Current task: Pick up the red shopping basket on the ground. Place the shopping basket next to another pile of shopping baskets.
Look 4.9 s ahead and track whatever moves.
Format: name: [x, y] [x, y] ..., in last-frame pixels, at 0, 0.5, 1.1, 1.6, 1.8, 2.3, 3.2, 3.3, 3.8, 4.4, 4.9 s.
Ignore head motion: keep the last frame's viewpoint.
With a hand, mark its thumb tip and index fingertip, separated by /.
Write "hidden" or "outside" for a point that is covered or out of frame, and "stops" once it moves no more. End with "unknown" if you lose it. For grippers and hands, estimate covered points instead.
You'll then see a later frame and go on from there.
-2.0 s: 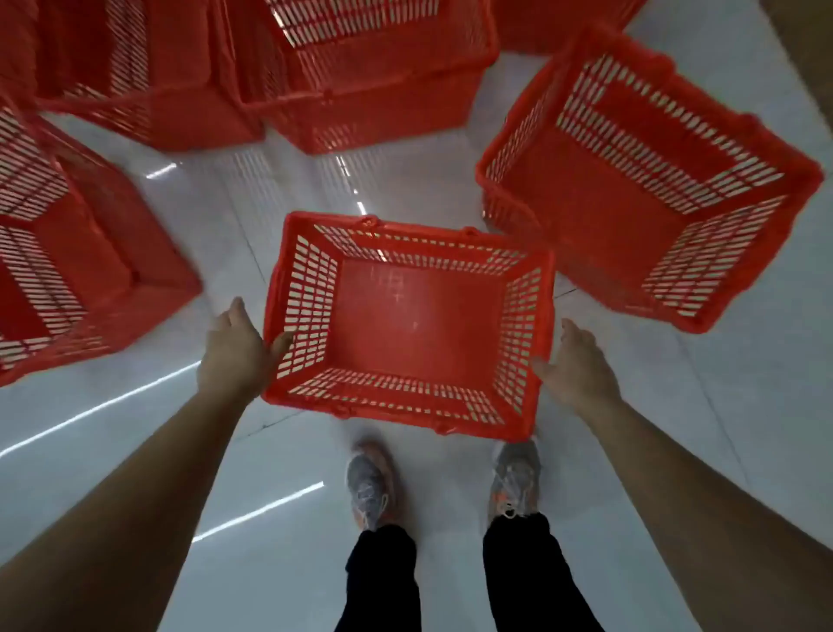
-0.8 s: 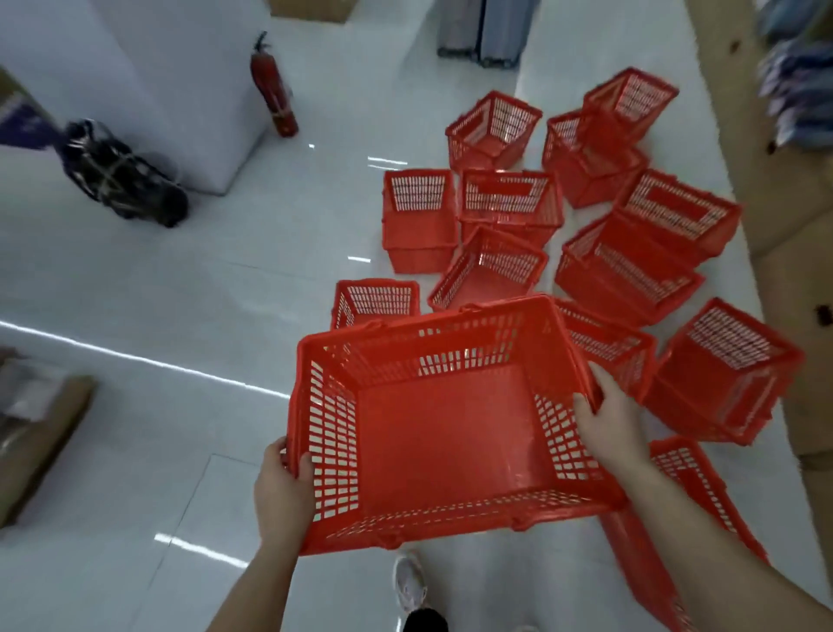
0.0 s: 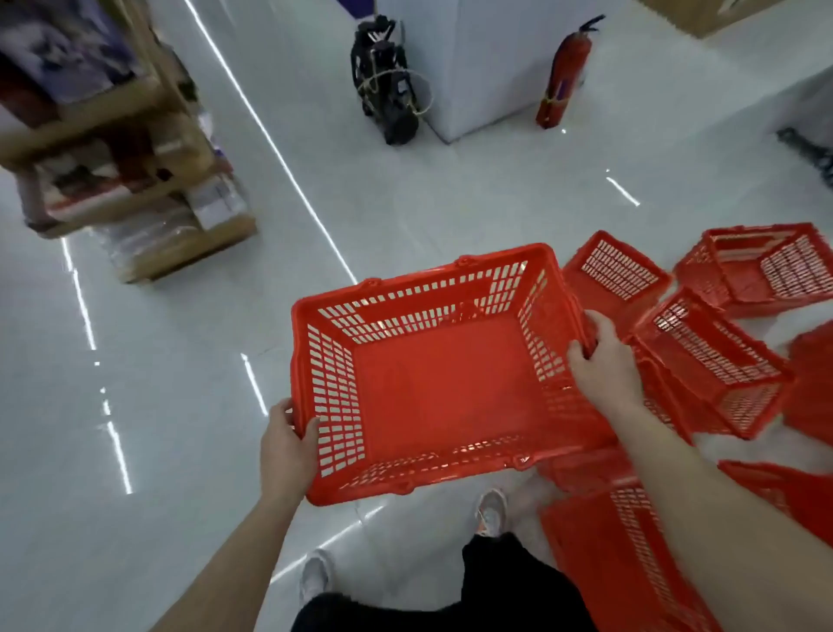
red shopping basket: [445, 378] [456, 359] [445, 388] [440, 386] [440, 386] [440, 386] [440, 386] [440, 386] [440, 386] hidden hidden
red shopping basket: [631, 424] [631, 424] [631, 424] [631, 424] [631, 424] [631, 424] [631, 423] [641, 424] [654, 405] [484, 378] [445, 392]
left hand: [316, 411]/[294, 397] [395, 417]/[380, 414] [395, 433]/[380, 429] [423, 430]/[403, 419] [453, 419]/[433, 401] [545, 398]/[534, 374] [580, 381]/[576, 379] [586, 382]/[582, 380] [594, 357]/[590, 352] [438, 334]/[434, 329] [407, 344]/[408, 340]
right hand: [575, 348]/[587, 317] [524, 311]/[525, 294] [507, 350]/[505, 332] [521, 397]/[528, 382] [554, 410]/[567, 398] [645, 477]/[655, 483] [648, 468]/[666, 467] [660, 470]/[686, 469] [689, 470]/[712, 458] [525, 434]/[535, 423] [450, 440]/[459, 429]

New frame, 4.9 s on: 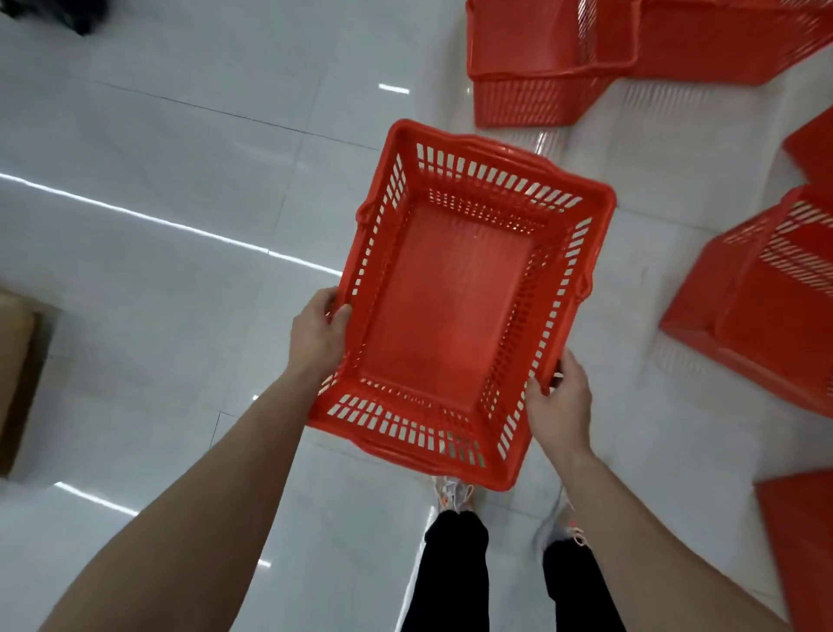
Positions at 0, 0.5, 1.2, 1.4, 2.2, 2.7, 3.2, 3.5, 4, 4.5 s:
red shopping basket: [458, 305] [442, 293] [442, 293] [442, 293] [442, 293] [442, 293] [442, 293] hidden hidden hidden
red shopping basket: [761, 300] [761, 300] [761, 300] [761, 300] [776, 321] [815, 325] outside [655, 284] [453, 311] [448, 311]
left hand: [347, 300]/[345, 290] [449, 368]/[424, 323] outside outside [779, 277]/[742, 252] [798, 261]/[767, 248] [778, 309]/[699, 292] [502, 493]/[450, 486] [370, 500]/[348, 508] [434, 438]/[411, 447]
right hand: [533, 379]/[534, 352] [561, 416]/[591, 391] outside outside outside outside outside outside [599, 123]/[577, 111] [534, 210]/[524, 189]

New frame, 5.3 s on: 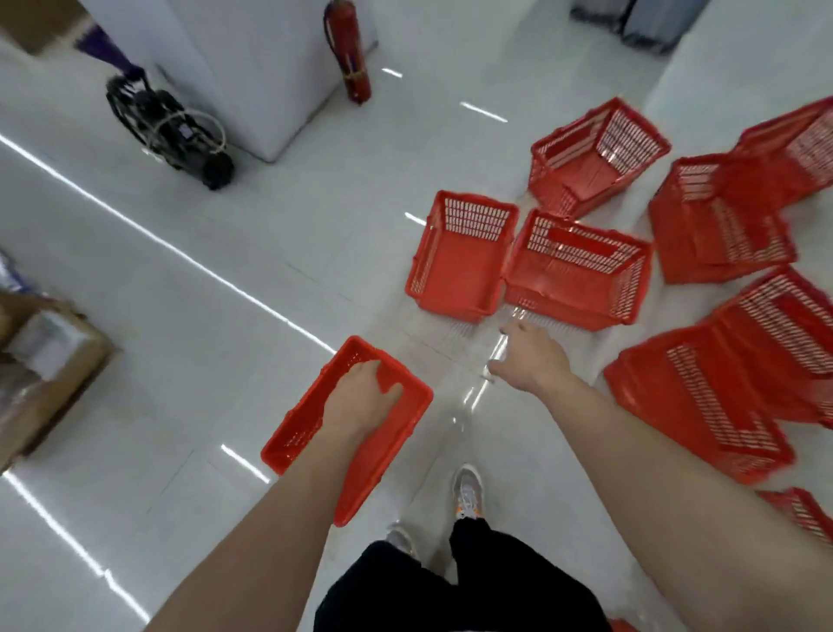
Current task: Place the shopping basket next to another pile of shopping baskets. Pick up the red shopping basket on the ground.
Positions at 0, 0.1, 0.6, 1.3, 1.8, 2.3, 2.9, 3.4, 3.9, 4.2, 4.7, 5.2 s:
red shopping basket: outside outside outside outside outside outside outside outside outside [269, 536] [296, 423] [341, 419]
left hand: [400, 386]/[377, 365] [445, 377]/[422, 350] [708, 552]/[704, 491] outside outside outside outside outside outside/[150, 602] [94, 588]/[75, 566] [215, 504]/[198, 505] [300, 485]/[282, 486]
right hand: [489, 364]/[501, 330] [541, 372]/[561, 336] outside outside outside outside outside outside outside [447, 468]/[448, 444] [375, 344]/[374, 330] [397, 372]/[395, 364]

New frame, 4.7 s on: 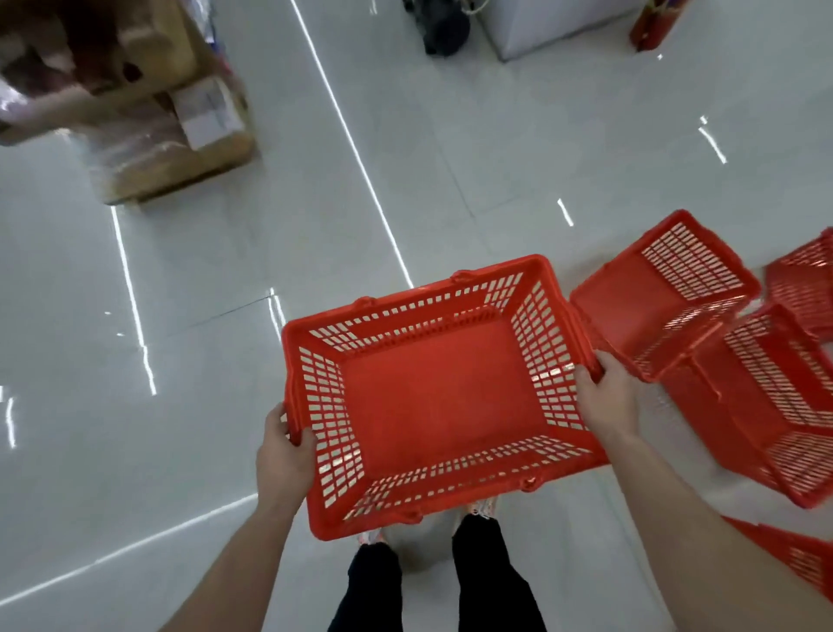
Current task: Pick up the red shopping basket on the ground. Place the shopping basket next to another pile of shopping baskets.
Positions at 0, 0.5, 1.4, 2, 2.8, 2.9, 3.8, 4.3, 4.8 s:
red shopping basket: [440, 396] [441, 390] [383, 284] stops
left hand: [311, 420]/[289, 404] [366, 424]/[347, 410] [641, 595]/[612, 513] outside outside outside outside outside outside
right hand: [583, 372]/[586, 352] [527, 384]/[528, 373] outside outside outside outside outside outside outside

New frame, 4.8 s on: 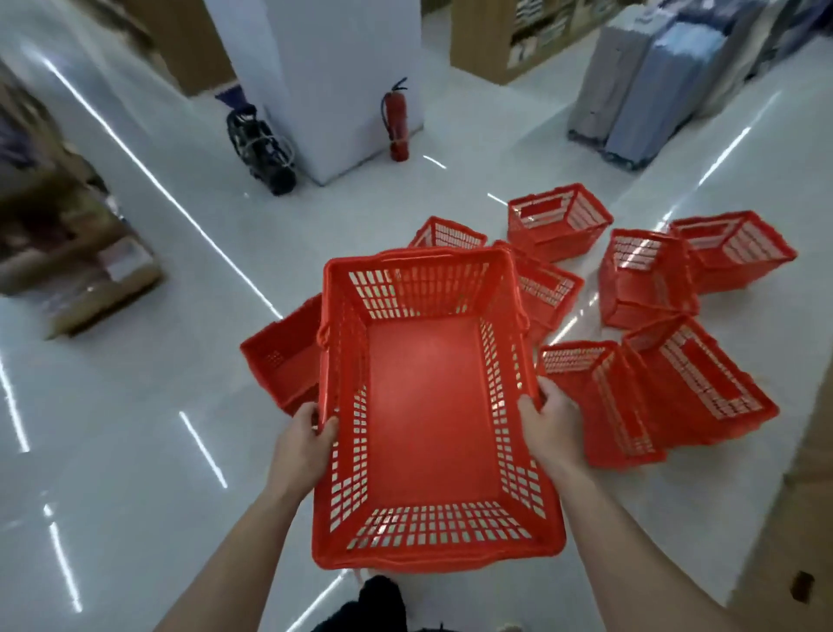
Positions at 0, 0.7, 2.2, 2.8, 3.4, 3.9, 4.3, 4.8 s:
red shopping basket: [433, 409] [288, 351] [323, 365] [337, 365] stops
left hand: [335, 414]/[331, 409] [156, 329]/[157, 331] [263, 301]/[266, 294] [332, 329]/[352, 316] [481, 327]/[492, 313] [592, 303]/[594, 297] [621, 334]/[615, 329] [582, 352]/[584, 342]
right hand: [525, 398]/[525, 383] [305, 293]/[307, 288] [297, 359]/[320, 364] [354, 408]/[391, 420] [524, 432]/[561, 452] [637, 409]/[662, 428] [665, 433]/[680, 451] [618, 454]/[631, 464]

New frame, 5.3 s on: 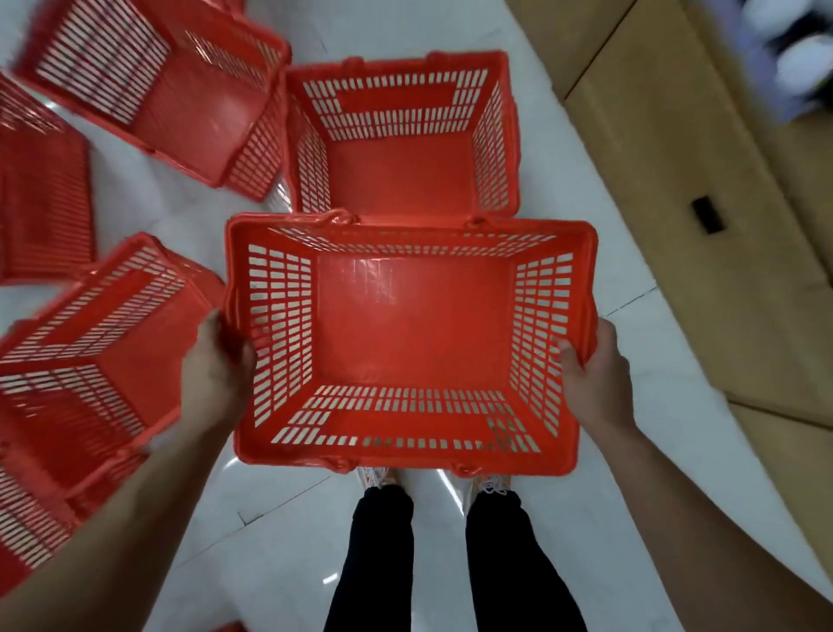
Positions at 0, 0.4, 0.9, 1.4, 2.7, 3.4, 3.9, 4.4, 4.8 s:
red shopping basket: [410, 344] [416, 449] hidden hidden outside [258, 614] [258, 614] [258, 614] hidden
right hand: [564, 345]/[579, 323] outside unknown

